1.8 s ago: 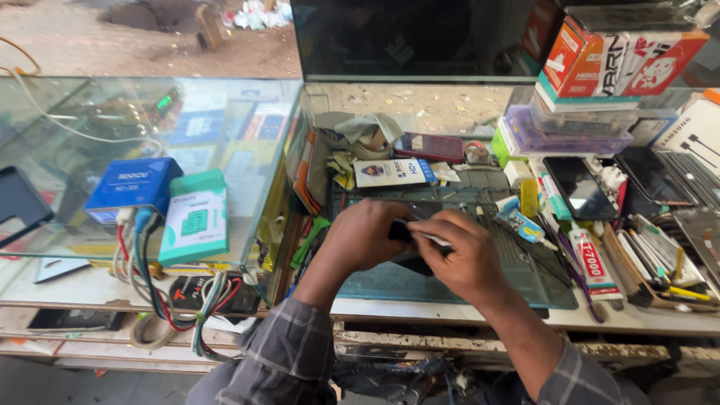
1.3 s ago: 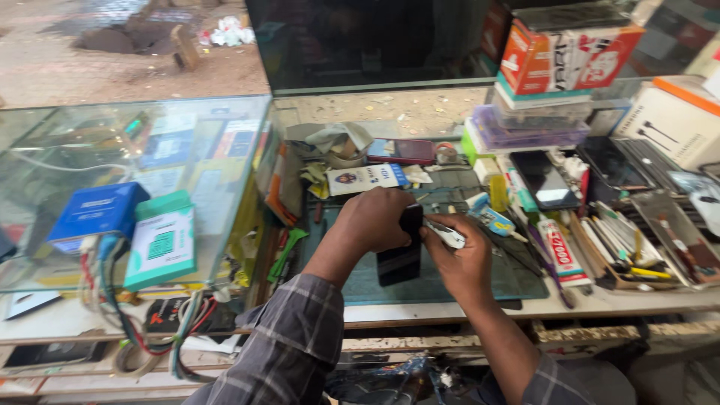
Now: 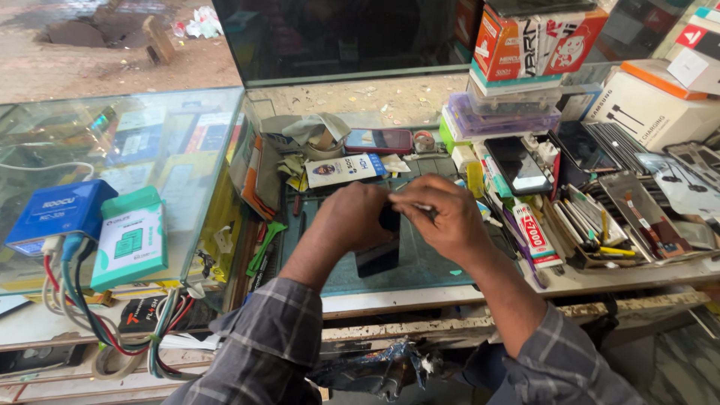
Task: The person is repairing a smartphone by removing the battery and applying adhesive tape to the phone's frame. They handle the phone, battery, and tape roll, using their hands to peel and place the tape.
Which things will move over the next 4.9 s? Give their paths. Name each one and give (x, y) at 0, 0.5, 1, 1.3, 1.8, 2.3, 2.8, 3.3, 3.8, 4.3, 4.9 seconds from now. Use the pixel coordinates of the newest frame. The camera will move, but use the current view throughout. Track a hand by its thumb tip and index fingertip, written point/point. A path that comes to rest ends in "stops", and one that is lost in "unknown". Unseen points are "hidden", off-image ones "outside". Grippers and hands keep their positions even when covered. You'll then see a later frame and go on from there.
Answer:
black smartphone body with battery: (378, 245) (358, 236) (343, 243) (352, 253) (357, 248) (363, 245) (368, 264) (374, 265) stops
small silver pry tool: (416, 206) (477, 181) (449, 184) stops
left hand: (387, 234)/(385, 207) (356, 229)/(351, 208) (339, 232)/(330, 221) (341, 230)/(339, 230) (344, 244)/(339, 227) (351, 252)/(352, 229) (355, 294)/(344, 241) (351, 296)/(338, 239) (350, 296)/(340, 236) (353, 293)/(338, 235) (349, 292)/(337, 227)
right hand: (398, 208)/(391, 197) (467, 195)/(475, 171) (358, 296)/(366, 218) (370, 287)/(371, 225) (378, 284)/(369, 225) (395, 256)/(386, 230) (409, 272)/(397, 259) (407, 283)/(405, 254) (406, 277)/(396, 238) stops

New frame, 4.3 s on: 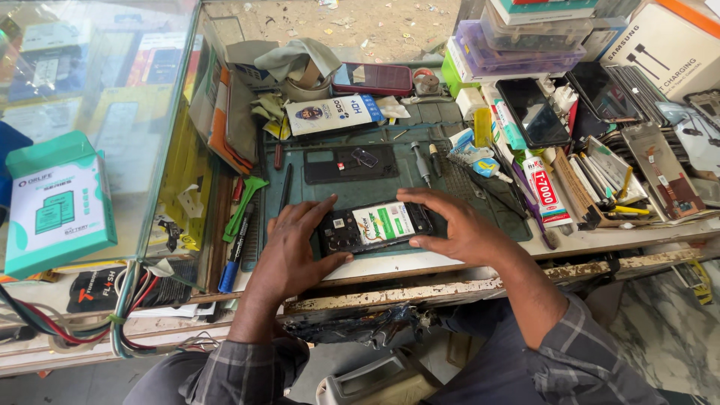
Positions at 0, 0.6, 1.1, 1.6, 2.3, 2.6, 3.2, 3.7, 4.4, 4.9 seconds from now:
phone mid-frame: (374, 228) (372, 228) (371, 225) (373, 224) (373, 225) (372, 225) (373, 222) (370, 219) (370, 218) (374, 197)
left hand: (350, 261)/(332, 197) (345, 260)/(330, 187) (338, 261)/(329, 194) (336, 253)/(328, 199) (335, 254)/(330, 197) (335, 254)/(332, 192) (339, 252)/(329, 195) (339, 246)/(329, 195) (341, 236)/(327, 181) (327, 206)/(327, 196)
right hand: (414, 244)/(401, 196) (413, 245)/(403, 196) (411, 242)/(404, 199) (412, 241)/(405, 204) (413, 243)/(414, 225) (410, 243)/(410, 219) (413, 241)/(410, 213) (416, 235)/(414, 218) (418, 228)/(415, 208) (427, 198)/(425, 187)

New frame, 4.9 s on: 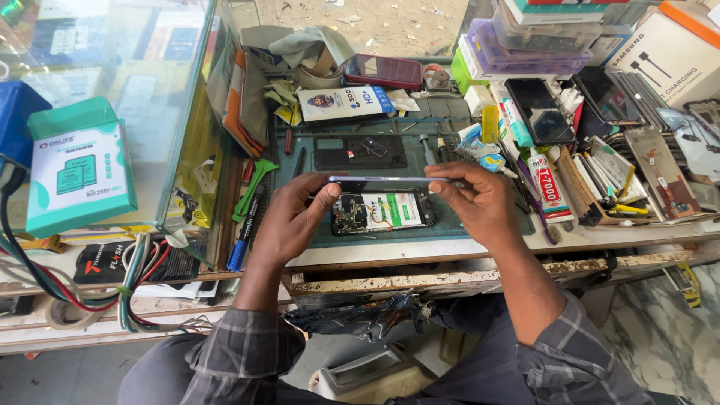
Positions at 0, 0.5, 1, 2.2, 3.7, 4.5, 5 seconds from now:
phone mid-frame: (385, 182) (364, 201) (330, 178) (329, 188) (374, 228) (377, 235) (378, 239)
left hand: (340, 187)/(338, 179) (320, 195)/(325, 167) (286, 183)/(286, 163) (287, 190)/(287, 169) (345, 223)/(346, 199) (353, 233)/(354, 207) (358, 235)/(358, 210)
right hand: (437, 187)/(435, 176) (414, 185)/(412, 176) (377, 239)/(381, 236) (376, 234)/(384, 235) (392, 212)/(388, 202) (385, 216)/(398, 206) (385, 216)/(388, 208)

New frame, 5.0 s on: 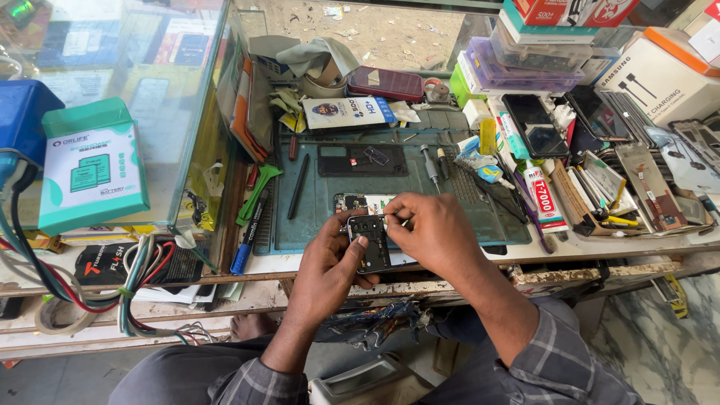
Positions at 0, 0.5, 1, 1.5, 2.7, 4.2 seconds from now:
phone mid-frame: (382, 243) (386, 245) (393, 277) (390, 283) (395, 322) (379, 227)
left hand: (364, 239)/(364, 215) (364, 239)/(366, 216) (383, 256)/(370, 251) (379, 259)/(373, 259) (394, 308)/(393, 309) (340, 221)/(325, 200)
right hand: (389, 221)/(392, 214) (393, 223)/(399, 216) (399, 252)/(403, 245) (397, 263)/(397, 250) (412, 308)/(417, 292) (417, 206)/(418, 201)

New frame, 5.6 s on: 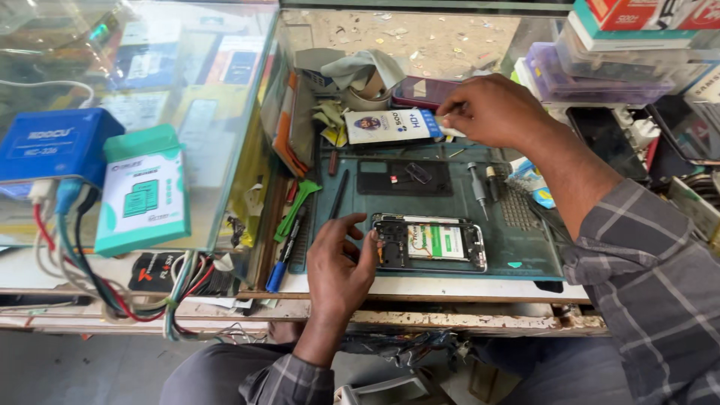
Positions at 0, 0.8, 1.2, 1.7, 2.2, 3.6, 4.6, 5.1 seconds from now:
grey cloth: (362, 69) (347, 69) (359, 57) (367, 69) stops
left hand: (373, 233)/(364, 218) (368, 235)/(359, 217) (366, 235)/(359, 219) (366, 234)/(361, 221) (367, 234)/(363, 222) (373, 269)/(367, 265) (426, 334)/(420, 318) (460, 345)/(446, 333)
right hand: (446, 124)/(448, 116) (386, 95)/(370, 75) (386, 79)/(383, 63) (434, 59)/(422, 55) (486, 93)/(476, 91) (396, 299)/(395, 289) (401, 300)/(403, 289) (410, 300)/(406, 286)

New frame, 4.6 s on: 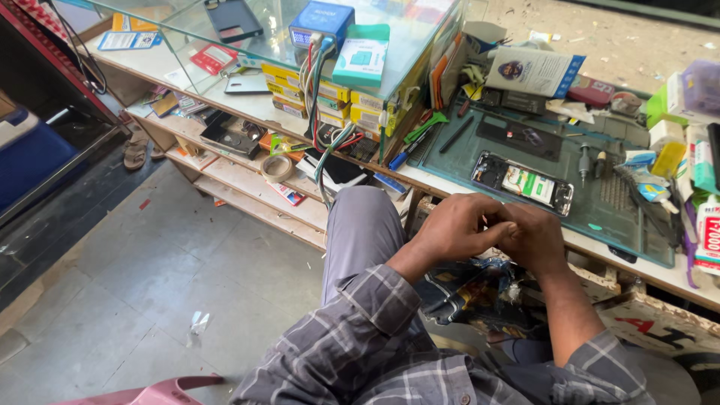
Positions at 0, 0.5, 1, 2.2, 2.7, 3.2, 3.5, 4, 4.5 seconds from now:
cream masking tape roll: (277, 168) (277, 168) (277, 168) (256, 193) (464, 220) (467, 231) (467, 240) (463, 248) (462, 247)
left hand: (511, 230)/(508, 222) (535, 253)/(525, 244) (456, 225)/(461, 213) (248, 201)/(244, 183) (464, 237)/(464, 184) (460, 272)/(474, 203) (453, 276)/(479, 211) (449, 282)/(478, 221) (448, 280)/(477, 218)
right hand: (488, 224)/(494, 215) (494, 231)/(495, 218) (482, 215)/(487, 212) (480, 219)/(481, 213) (479, 246)/(473, 248) (480, 252)/(488, 225) (476, 260)/(483, 235) stops

